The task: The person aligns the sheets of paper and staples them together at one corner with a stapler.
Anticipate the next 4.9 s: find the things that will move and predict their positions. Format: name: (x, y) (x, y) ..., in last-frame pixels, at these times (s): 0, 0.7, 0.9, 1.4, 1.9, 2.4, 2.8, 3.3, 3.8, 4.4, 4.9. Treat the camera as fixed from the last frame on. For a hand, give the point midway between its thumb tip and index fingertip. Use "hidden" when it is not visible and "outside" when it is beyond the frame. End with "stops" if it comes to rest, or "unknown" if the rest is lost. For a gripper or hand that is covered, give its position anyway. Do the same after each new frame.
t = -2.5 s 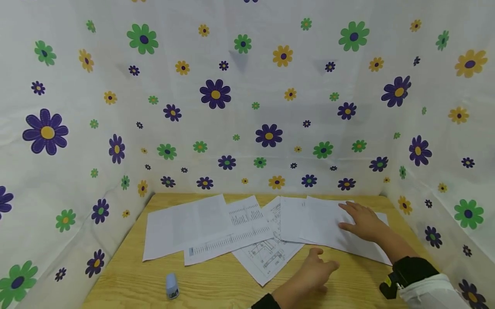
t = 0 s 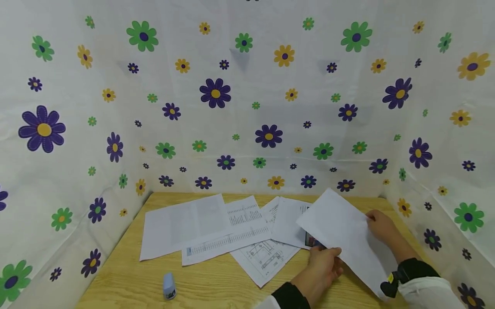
blank white sheet: (350, 239) (323, 233) (311, 230) (280, 228) (266, 237) (265, 246) (262, 254) (263, 260) (262, 261) stops
left hand: (317, 243) (282, 224) (270, 219) (241, 213) (228, 220) (227, 228) (226, 233) (227, 237) (224, 236) (226, 239) (230, 241)
right hand: (353, 214) (338, 216) (327, 217) (300, 222) (285, 225) (284, 232) (281, 239) (280, 242) (280, 244) stops

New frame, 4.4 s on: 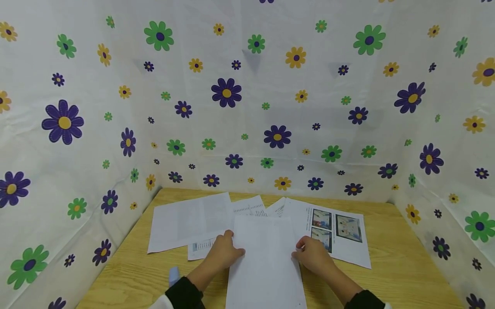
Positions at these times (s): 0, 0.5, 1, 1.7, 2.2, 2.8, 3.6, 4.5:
left hand: (232, 236) (235, 239) (273, 250) (321, 259) (315, 248) (311, 251) (310, 248) (314, 247)
right hand: (285, 245) (284, 247) (297, 235) (309, 222) (319, 216) (316, 210) (318, 215) (333, 215)

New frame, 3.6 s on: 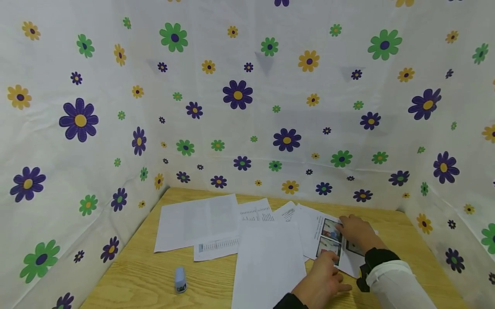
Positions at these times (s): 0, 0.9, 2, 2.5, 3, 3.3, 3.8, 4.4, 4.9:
sheet with three color photos: (335, 238) (344, 242) hidden (361, 256) (340, 239) (322, 231) (293, 231) (276, 240) (271, 256)
right hand: (326, 220) (342, 221) unknown

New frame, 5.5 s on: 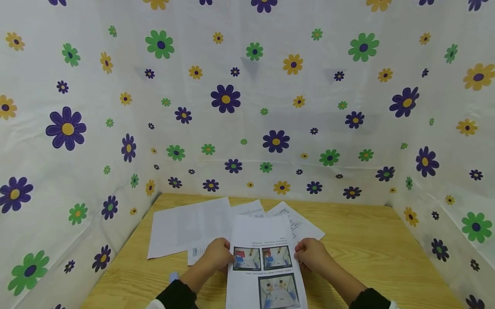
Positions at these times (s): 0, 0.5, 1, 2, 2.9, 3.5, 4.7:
sheet with three color photos: (264, 262) (263, 263) (261, 263) (262, 264) (265, 266) (266, 266) (287, 258)
left hand: (227, 248) (226, 252) (225, 253) (226, 253) (229, 254) (237, 246) (273, 211)
right hand: (285, 248) (284, 249) (284, 251) (288, 252) (286, 253) (288, 252) (308, 239)

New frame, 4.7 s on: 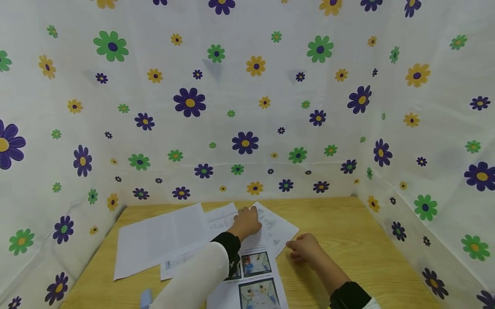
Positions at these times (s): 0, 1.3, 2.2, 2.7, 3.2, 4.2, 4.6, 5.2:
sheet with technical drawing: (271, 229) (267, 230) (275, 224) (284, 219) (295, 209) (281, 195) (262, 193) (255, 203)
left hand: (248, 213) (247, 213) (244, 201) (251, 193) (255, 183) (242, 181) (223, 186) (214, 193)
right hand: (283, 237) (273, 233) (288, 222) (301, 205) (313, 190) (306, 174) (286, 185) (281, 192)

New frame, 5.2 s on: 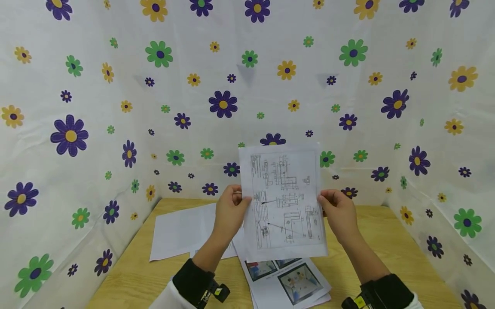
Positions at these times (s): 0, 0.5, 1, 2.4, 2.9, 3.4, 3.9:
sheet with technical drawing: (282, 201) (282, 221) (279, 234) (279, 264) (281, 266) (280, 268) (281, 271)
left hand: (241, 190) (239, 204) (236, 220) (238, 255) (235, 256) (236, 255) (239, 254)
right hand: (307, 193) (303, 207) (298, 217) (293, 241) (296, 241) (296, 246) (298, 251)

